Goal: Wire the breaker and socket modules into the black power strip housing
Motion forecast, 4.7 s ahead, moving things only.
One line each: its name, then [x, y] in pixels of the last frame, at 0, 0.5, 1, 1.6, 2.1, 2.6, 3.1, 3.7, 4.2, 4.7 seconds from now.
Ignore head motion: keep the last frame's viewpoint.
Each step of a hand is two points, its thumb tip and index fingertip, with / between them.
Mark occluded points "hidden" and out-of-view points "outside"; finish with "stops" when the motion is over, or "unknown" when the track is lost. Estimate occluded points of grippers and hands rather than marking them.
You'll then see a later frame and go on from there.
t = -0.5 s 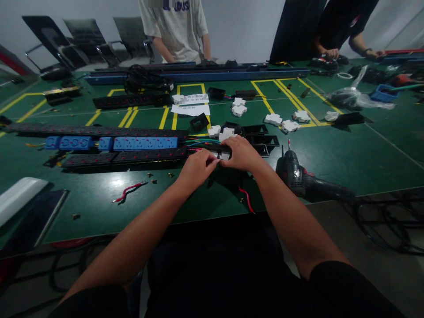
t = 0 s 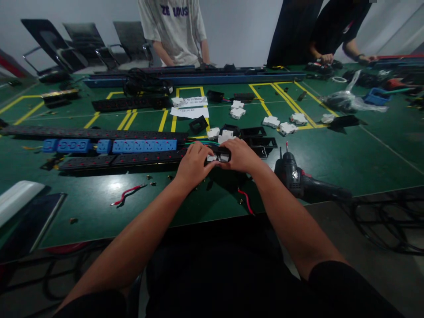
left hand: [216, 161]/[212, 157] [215, 161]/[217, 152] stops
right hand: [218, 164]/[219, 149] [217, 164]/[219, 150] [218, 165]/[219, 150] [220, 165]/[218, 148] [223, 164]/[219, 148] [222, 163]/[219, 149] [219, 162]/[218, 148] [221, 163]/[218, 152] [223, 163]/[218, 150] [287, 166]/[282, 149]

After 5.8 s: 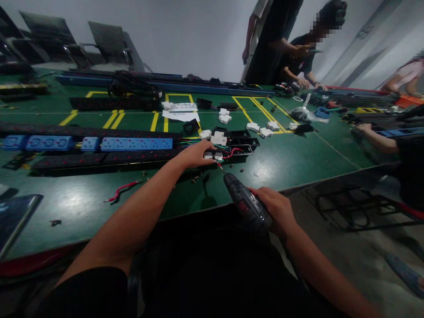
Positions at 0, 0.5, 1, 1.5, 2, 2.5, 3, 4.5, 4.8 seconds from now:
black cordless drill: [250, 205] [241, 200] [240, 199] [239, 199] [239, 200] [238, 198] [236, 197] [231, 198] [231, 198]
right hand: [254, 203]/[246, 189] [250, 195]/[241, 185] [250, 195]/[240, 185] [251, 194]/[240, 186] [251, 194]/[240, 186] [250, 195]/[240, 186] [251, 193]/[241, 188] stops

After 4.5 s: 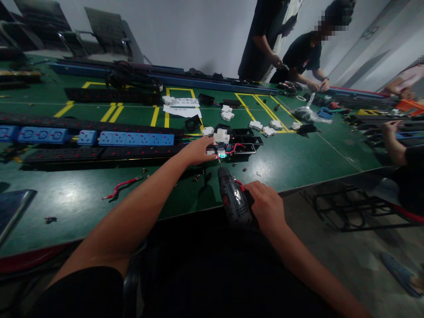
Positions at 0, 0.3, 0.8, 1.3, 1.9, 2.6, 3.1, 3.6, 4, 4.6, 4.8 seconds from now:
black cordless drill: [236, 199] [236, 199] [237, 198] [240, 199] [237, 197] [243, 195] [241, 197] [234, 197] stops
right hand: [255, 190]/[243, 189] [254, 191]/[243, 189] [254, 190]/[241, 185] [250, 197]/[238, 177] [250, 195]/[236, 178] [250, 200]/[240, 175] [248, 197]/[240, 183] [246, 191]/[238, 185] stops

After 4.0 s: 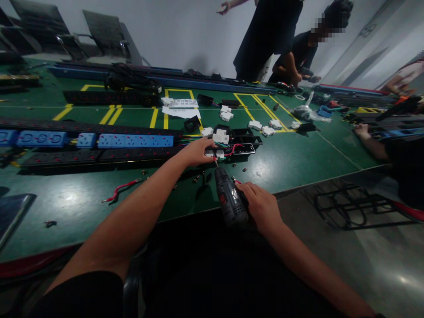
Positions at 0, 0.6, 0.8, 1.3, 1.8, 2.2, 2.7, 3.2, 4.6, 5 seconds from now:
black cordless drill: [232, 200] [236, 200] [235, 200] [234, 200] [229, 200] [233, 201] [232, 201] [232, 201] [255, 198] [290, 189]
left hand: [215, 159]/[216, 149] [215, 158]/[215, 149] [215, 158]/[215, 149] [215, 158]/[215, 149] [216, 157]/[215, 148] [213, 157]/[213, 149] [213, 157]/[214, 149] [214, 157]/[214, 149] [216, 163]/[218, 149] [215, 154]/[217, 137]
right hand: [246, 192]/[235, 185] [249, 194]/[238, 187] [247, 194]/[236, 187] [248, 194]/[237, 188] [246, 196]/[234, 186] [246, 194]/[236, 186] [246, 194]/[236, 186] [245, 193]/[236, 186] [252, 202]/[249, 187] [281, 197]/[288, 180]

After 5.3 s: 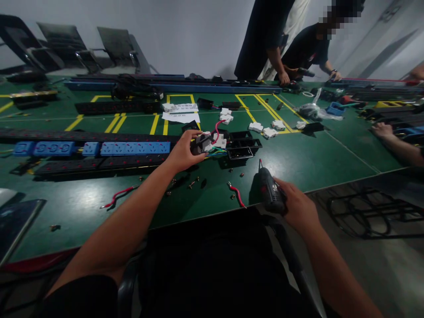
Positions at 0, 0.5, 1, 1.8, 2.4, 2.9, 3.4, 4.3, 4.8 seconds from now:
black cordless drill: [274, 192] [266, 184] [259, 179] [249, 185] stops
black and white breaker module with red lead: [201, 144] [194, 138] [194, 137] [192, 138] [192, 136] stops
left hand: [205, 154]/[203, 134] [200, 148]/[195, 130] [200, 148]/[195, 130] [200, 147]/[194, 130] stops
right hand: [281, 201]/[274, 179] [274, 192]/[261, 167] [265, 192]/[253, 163] [212, 164]/[213, 164] [213, 159]/[208, 156] [203, 162]/[206, 160] [205, 147]/[206, 147] [207, 150]/[205, 150] unknown

